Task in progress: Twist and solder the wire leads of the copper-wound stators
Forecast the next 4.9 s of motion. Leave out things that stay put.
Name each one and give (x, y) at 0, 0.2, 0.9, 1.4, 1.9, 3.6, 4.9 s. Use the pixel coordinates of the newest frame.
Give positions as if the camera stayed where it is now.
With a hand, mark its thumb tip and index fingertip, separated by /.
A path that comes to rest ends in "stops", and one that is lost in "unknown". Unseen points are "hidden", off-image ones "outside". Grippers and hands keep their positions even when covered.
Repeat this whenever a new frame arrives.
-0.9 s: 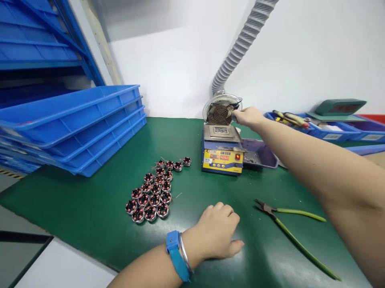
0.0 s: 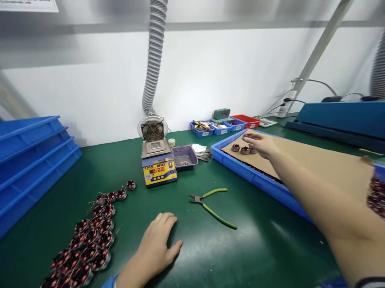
copper-wound stator: (250, 137) (252, 138) (256, 142) (250, 141) (244, 142) stops
left hand: (176, 237)/(178, 220) (168, 222)/(168, 208) (176, 219)/(174, 206) (175, 216)/(173, 206) (176, 216)/(173, 205) stops

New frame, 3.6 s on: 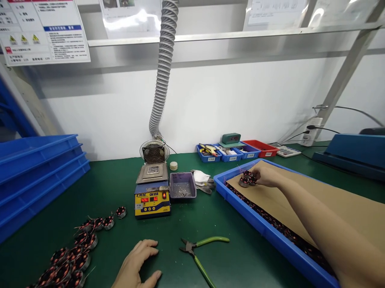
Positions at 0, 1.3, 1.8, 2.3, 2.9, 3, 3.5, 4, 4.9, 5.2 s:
copper-wound stator: (121, 212) (121, 212) (121, 212) (121, 212) (119, 223) (120, 229) (164, 258) (156, 281) outside outside
left hand: (158, 268)/(159, 251) (159, 265)/(159, 253) (157, 266)/(158, 251) outside/(158, 264) outside outside outside (152, 262)/(148, 275) (155, 274)/(147, 272) (154, 270)/(147, 267)

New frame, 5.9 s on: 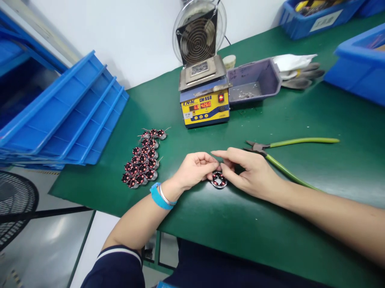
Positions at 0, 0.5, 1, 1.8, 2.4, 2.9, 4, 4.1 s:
left hand: (226, 163)/(216, 165) (225, 162)/(216, 164) (225, 162)/(217, 164) (225, 166)/(214, 162) (225, 164)/(218, 156) (223, 163)/(217, 163) stops
right hand: (222, 163)/(210, 155) (219, 164)/(213, 153) (224, 163)/(214, 155) (223, 163)/(222, 166) (231, 162)/(226, 158) (220, 160)/(216, 163) (227, 163)/(219, 163) (227, 163)/(220, 163)

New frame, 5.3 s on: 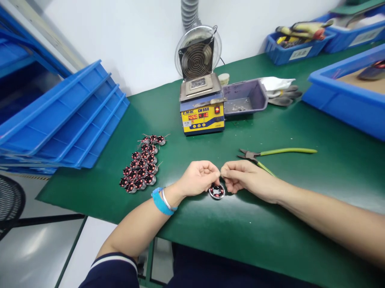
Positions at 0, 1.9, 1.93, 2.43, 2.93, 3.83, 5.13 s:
copper-wound stator: (217, 191) hidden hidden hidden (226, 199) (214, 192) (220, 189)
right hand: (221, 169)/(224, 181) (222, 180)/(219, 178) (225, 179)/(220, 178) (224, 179)/(219, 178) (227, 179)/(233, 187) (225, 173)/(229, 175) (216, 194)/(217, 187)

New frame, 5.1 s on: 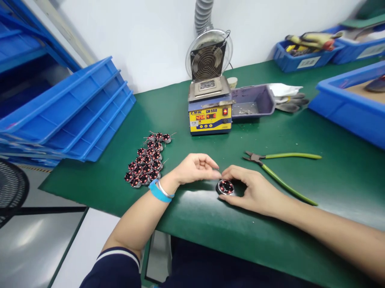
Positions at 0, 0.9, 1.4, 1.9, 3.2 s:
copper-wound stator: (226, 188) (230, 104) (215, 50) (214, 55) hidden
left hand: (223, 171)/(215, 168) (225, 166)/(219, 161) (226, 171)/(221, 164) (226, 170)/(221, 163) (227, 166)/(224, 164)
right hand: (222, 192)/(223, 186) (219, 112)/(228, 108) (208, 56)/(220, 60) (205, 67)/(216, 65) unknown

